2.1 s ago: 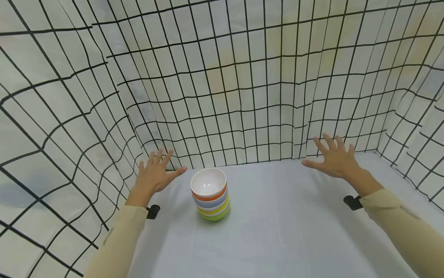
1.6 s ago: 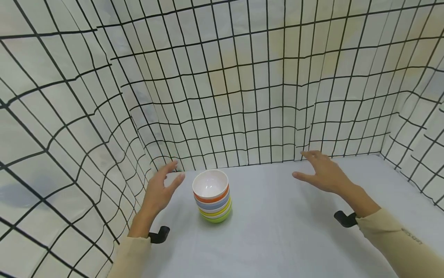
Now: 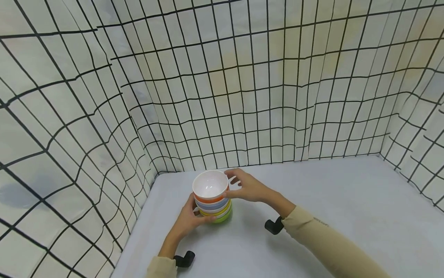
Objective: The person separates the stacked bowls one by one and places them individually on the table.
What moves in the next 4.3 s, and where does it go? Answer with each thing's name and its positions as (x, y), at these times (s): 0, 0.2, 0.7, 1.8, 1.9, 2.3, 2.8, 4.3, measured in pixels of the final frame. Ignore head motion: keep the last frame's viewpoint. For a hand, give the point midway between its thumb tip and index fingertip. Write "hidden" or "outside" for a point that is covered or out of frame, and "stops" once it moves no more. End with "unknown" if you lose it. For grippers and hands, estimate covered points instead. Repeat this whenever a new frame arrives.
white bowl: (210, 185) (211, 184) (210, 184) (212, 178) (214, 177) (229, 171) (258, 175) (303, 181)
right hand: (215, 183) (212, 182) (207, 182) (208, 177) (208, 176) (222, 171) (251, 175) (295, 181)

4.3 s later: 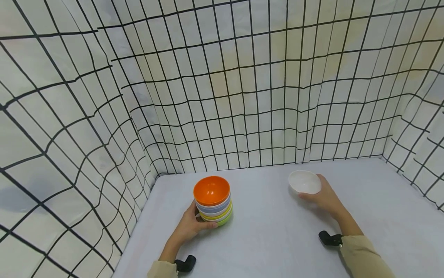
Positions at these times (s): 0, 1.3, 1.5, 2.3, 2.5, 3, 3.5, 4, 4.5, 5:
white bowl: (305, 183) (316, 171) stops
right hand: (297, 183) (309, 171) (311, 169) (311, 168) (312, 169) (315, 171) (275, 172) (231, 188) (210, 190) (206, 188)

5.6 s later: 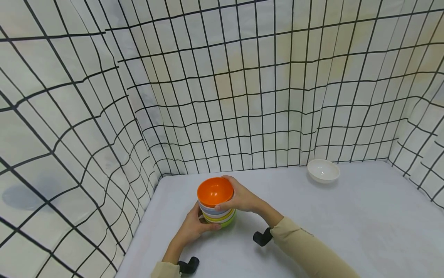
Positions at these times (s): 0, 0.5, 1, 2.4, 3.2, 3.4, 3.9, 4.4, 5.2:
orange bowl: (215, 192) (215, 191) (215, 188) (244, 175) (265, 176) (270, 175) (281, 176) (285, 179) (288, 178)
right hand: (209, 190) (209, 189) (208, 186) (236, 175) (259, 175) (262, 175) (272, 176) (277, 178) (279, 178)

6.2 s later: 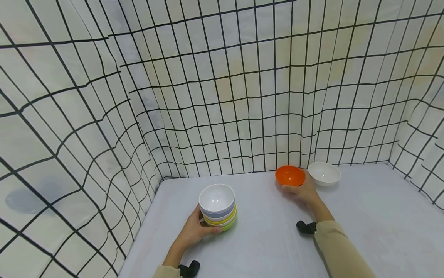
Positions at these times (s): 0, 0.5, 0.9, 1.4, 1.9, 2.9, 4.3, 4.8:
right hand: (282, 176) (283, 176) (283, 175) (284, 177) (285, 180) (286, 172) (220, 199) (216, 198)

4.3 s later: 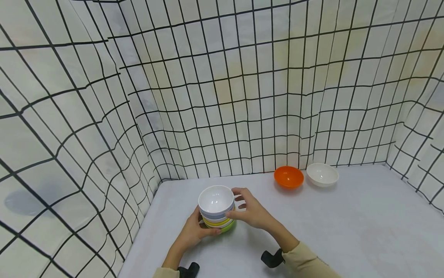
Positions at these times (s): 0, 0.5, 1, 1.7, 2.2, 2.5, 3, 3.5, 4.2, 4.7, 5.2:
white bowl: (216, 201) (216, 200) (216, 200) (215, 200) (215, 200) (215, 199) (215, 198) (218, 192) (232, 181) (245, 175) (251, 179)
right hand: (219, 201) (216, 200) (212, 199) (208, 198) (208, 199) (208, 199) (208, 197) (212, 191) (225, 180) (238, 174) (243, 178)

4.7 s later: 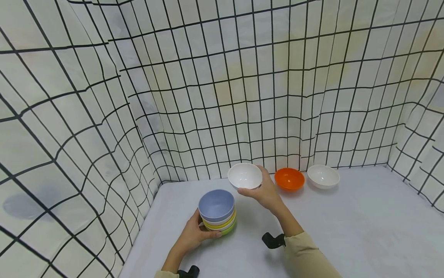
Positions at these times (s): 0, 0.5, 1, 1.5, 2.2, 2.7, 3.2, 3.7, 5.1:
white bowl: (245, 177) (252, 180) (253, 189) (256, 189) (255, 185) (255, 182) stops
right hand: (238, 176) (244, 180) (246, 189) (247, 191) (248, 186) (249, 183) (249, 183) (249, 184) (233, 191)

